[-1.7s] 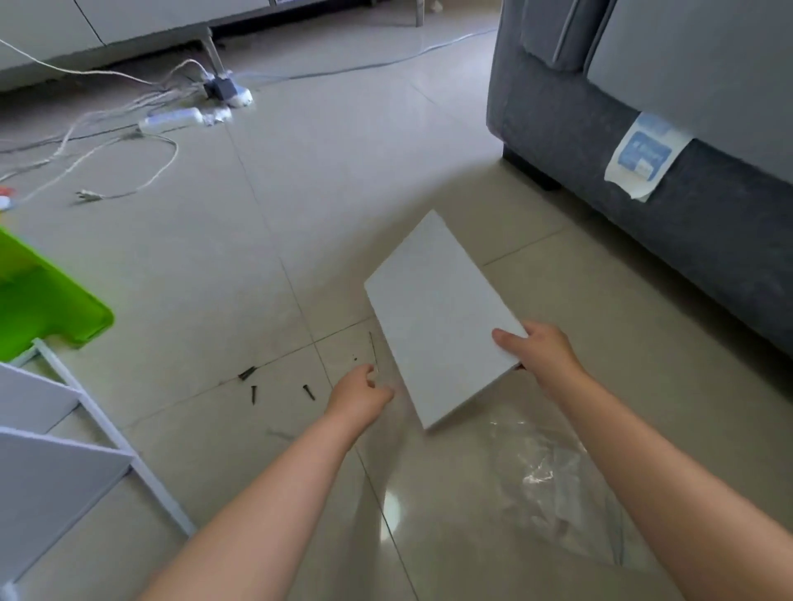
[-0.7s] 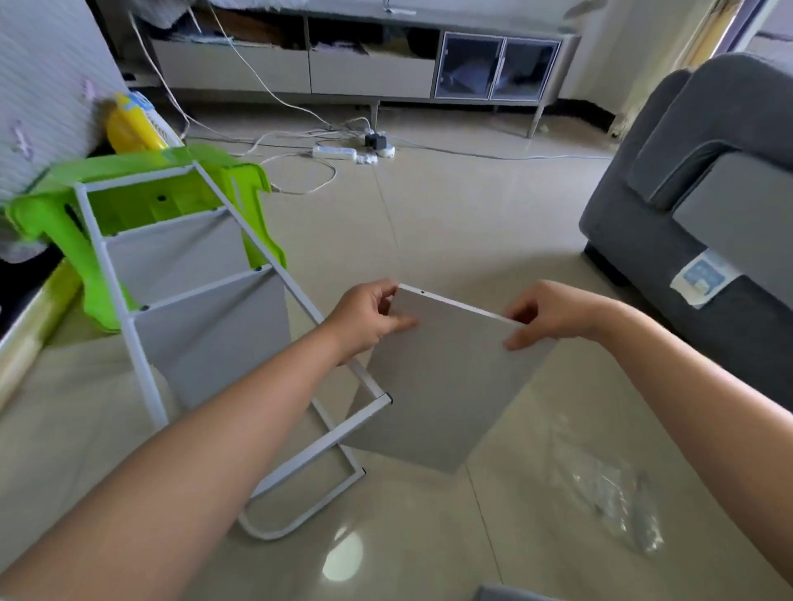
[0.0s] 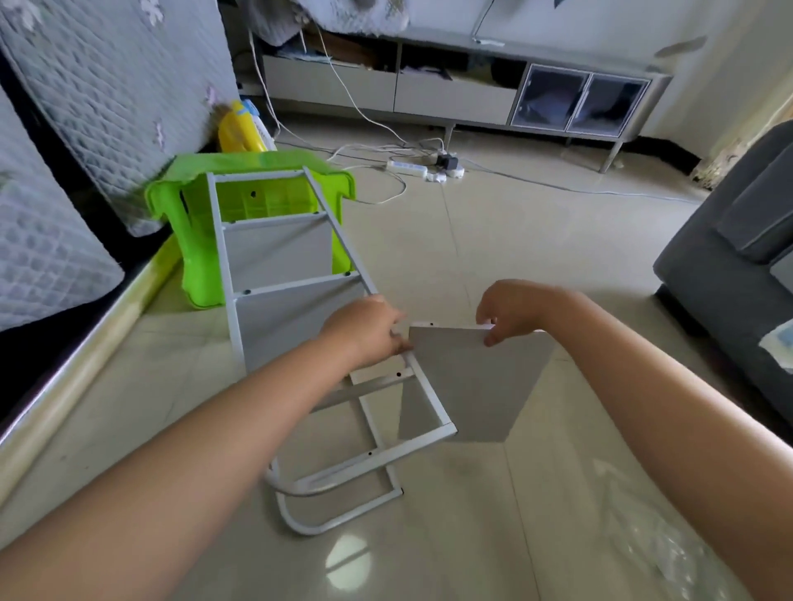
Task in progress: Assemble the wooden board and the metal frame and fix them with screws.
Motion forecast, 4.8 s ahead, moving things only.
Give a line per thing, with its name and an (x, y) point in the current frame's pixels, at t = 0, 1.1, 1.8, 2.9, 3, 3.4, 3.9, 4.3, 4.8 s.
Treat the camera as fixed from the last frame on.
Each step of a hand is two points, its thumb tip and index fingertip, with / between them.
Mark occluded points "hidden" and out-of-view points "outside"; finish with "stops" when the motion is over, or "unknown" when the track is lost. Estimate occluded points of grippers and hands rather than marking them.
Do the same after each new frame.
grey wooden board: (471, 382) (377, 415) (355, 421) (324, 427) (323, 427) (315, 422) (316, 429) (318, 426) (311, 425)
white metal shelf frame: (316, 341) (316, 341) (306, 339) (303, 332) (303, 335) (301, 331) stops
left hand: (414, 339)/(400, 320) (334, 378)/(321, 376) (323, 397)/(308, 387) (306, 389)/(296, 369) (307, 389)/(300, 368) (309, 385)/(302, 367) (306, 386)/(302, 368) (306, 387)/(300, 370) (310, 382)/(291, 383)
right hand: (477, 334)/(476, 323) (400, 366)/(406, 365) (420, 381)/(439, 373) (386, 378)/(399, 383) (386, 377)/(401, 381) (383, 372)/(393, 374) (380, 379)/(394, 380) (380, 383)/(393, 383) (376, 356)/(364, 324)

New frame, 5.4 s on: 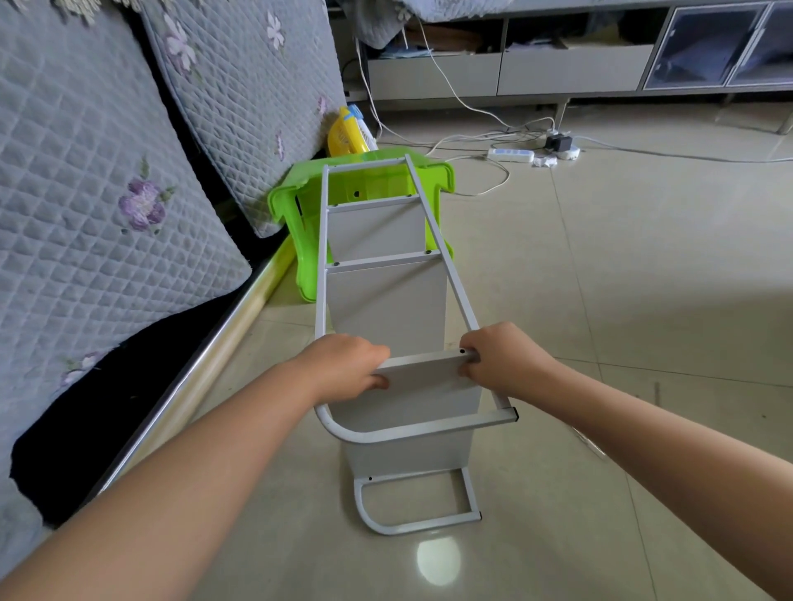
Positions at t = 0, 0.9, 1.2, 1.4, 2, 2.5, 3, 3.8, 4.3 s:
grey wooden board: (409, 413) (398, 356) (399, 366) stops
white metal shelf frame: (394, 320) (385, 282) (387, 288) stops
left hand: (391, 372)/(370, 357) (382, 316)/(365, 305) (379, 332)/(361, 326) (379, 333)/(357, 323) (379, 332)/(362, 324) (379, 333)/(361, 327) (382, 332)/(360, 327) (338, 328)/(319, 329) (342, 327)/(323, 337)
right hand: (464, 358)/(480, 361) (448, 299)/(447, 297) (449, 313)/(453, 308) (448, 315)/(451, 313) (447, 318)/(453, 314) (446, 319)/(452, 313) (448, 317)/(448, 308) (459, 303)/(450, 302) (470, 304)/(459, 307)

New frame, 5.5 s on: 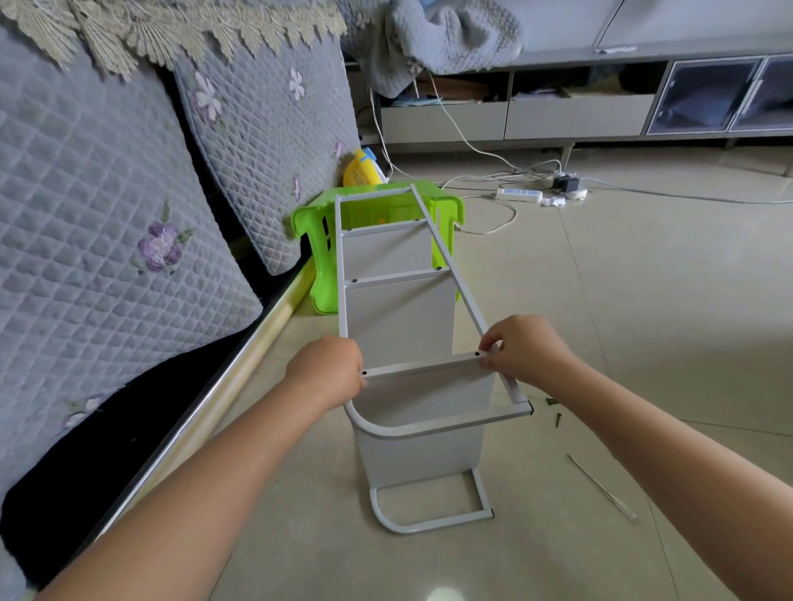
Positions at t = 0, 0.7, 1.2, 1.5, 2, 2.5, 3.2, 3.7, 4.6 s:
grey wooden board: (421, 419) (432, 420) (434, 416) (437, 414) (434, 403) (435, 405) (432, 405) (430, 415) (418, 417)
white metal shelf frame: (406, 335) (411, 329) (413, 324) (413, 323) (412, 319) (413, 322) (411, 320) (408, 326) (404, 331)
black screw: (558, 420) (558, 420) (558, 420) (558, 420) (558, 420) (544, 416) (527, 411) (491, 321) hidden
left hand: (359, 376)/(341, 386) (414, 358)/(404, 362) (437, 360)/(417, 373) (469, 350)/(452, 359) (472, 363)/(460, 363) (473, 368)/(462, 368) (469, 366)/(459, 364) (434, 367)/(410, 376) (417, 368)/(402, 360)
right hand: (482, 349)/(477, 343) (480, 352)/(472, 344) (548, 362)/(537, 368) (555, 401)/(548, 409) (562, 426)/(556, 420) (564, 430)/(561, 428) (534, 405)/(534, 410) (501, 317)/(489, 317) (487, 335)/(477, 346)

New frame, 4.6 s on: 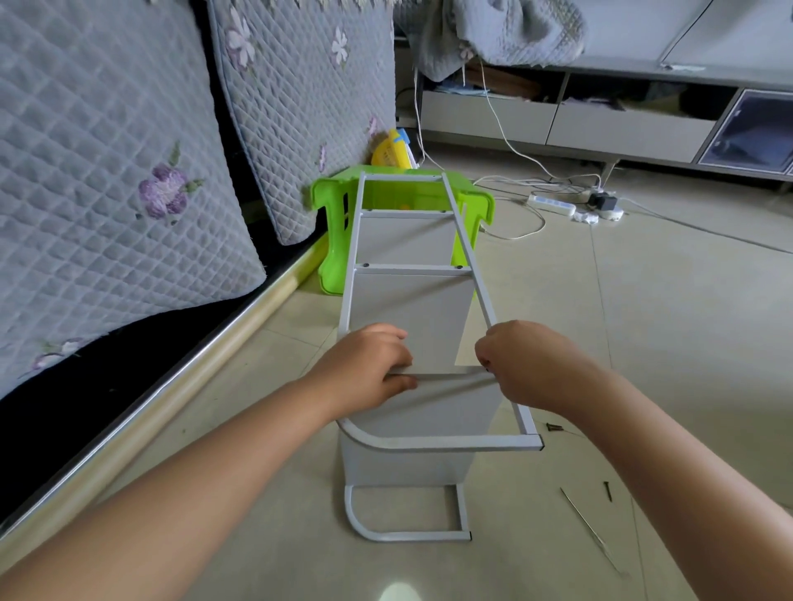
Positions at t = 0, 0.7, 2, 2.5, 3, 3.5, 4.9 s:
left hand: (419, 372)/(404, 360) (420, 374)/(389, 373) (423, 382)/(394, 373) (425, 382)/(399, 373) (426, 372)/(411, 364) (425, 371)/(407, 366) (429, 376)/(400, 370)
right hand: (504, 351)/(491, 360) (475, 351)/(490, 354) (500, 356)/(477, 354) (480, 353)/(517, 369) (496, 350)/(472, 353) (494, 357)/(496, 362) (477, 355)/(490, 367)

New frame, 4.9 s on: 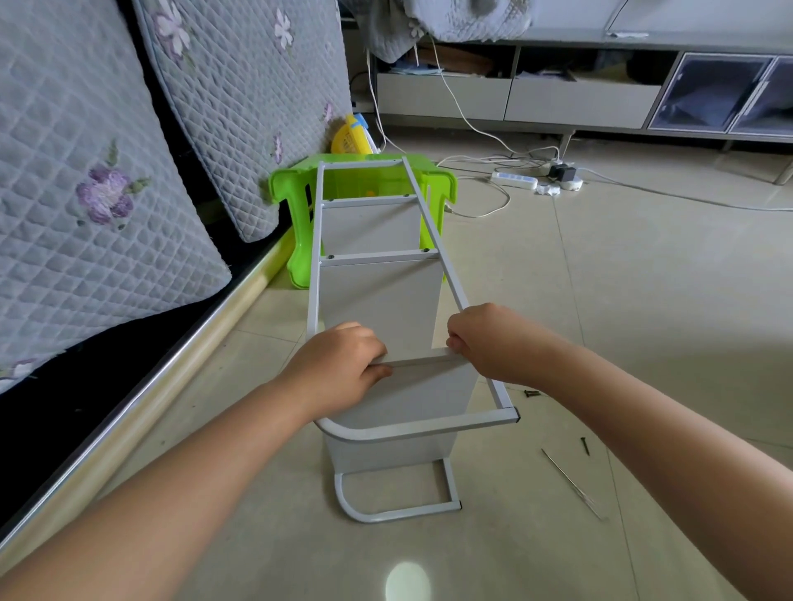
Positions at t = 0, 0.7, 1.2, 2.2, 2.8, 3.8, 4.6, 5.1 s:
grey wooden board: (396, 413) (409, 414) (419, 416) (406, 407) (399, 412) (403, 410) (397, 411) (397, 414)
clear-handled screwdriver: (574, 485) (574, 485) (567, 478) (510, 287) (479, 303) (487, 303) (490, 299) (479, 298)
left hand: (400, 354)/(373, 353) (403, 354)/(401, 346) (466, 338)/(462, 299) (416, 342)/(410, 303) (417, 344)/(408, 303) (419, 347)/(411, 303) (435, 388)/(420, 330) (434, 383)/(425, 325)
right hand: (446, 329)/(460, 339) (472, 313)/(502, 351) (591, 499)/(591, 493) (526, 227)/(517, 249) (485, 254)/(485, 261) (478, 253)/(482, 255) (482, 254)/(500, 262) (465, 245)/(505, 267)

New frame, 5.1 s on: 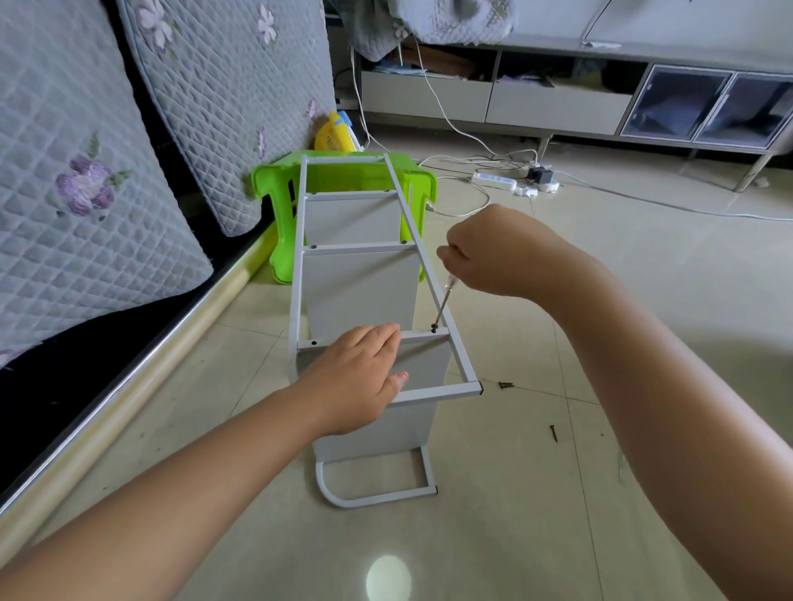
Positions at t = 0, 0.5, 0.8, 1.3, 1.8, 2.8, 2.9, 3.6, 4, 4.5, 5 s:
clear-handled screwdriver: (449, 289) (445, 290) (447, 291) (453, 290) (452, 297) (443, 298) (446, 299) (441, 306) (436, 306) (453, 292) (454, 306)
right hand: (439, 242)/(475, 262) (431, 253)/(458, 269) (440, 242)/(458, 254) (448, 236)/(486, 257) (447, 257)/(490, 275) (434, 264)/(444, 259) (435, 274)/(448, 274) (415, 270)/(429, 267) (435, 275)/(428, 267) (441, 256)/(463, 271) (438, 272)/(473, 282)

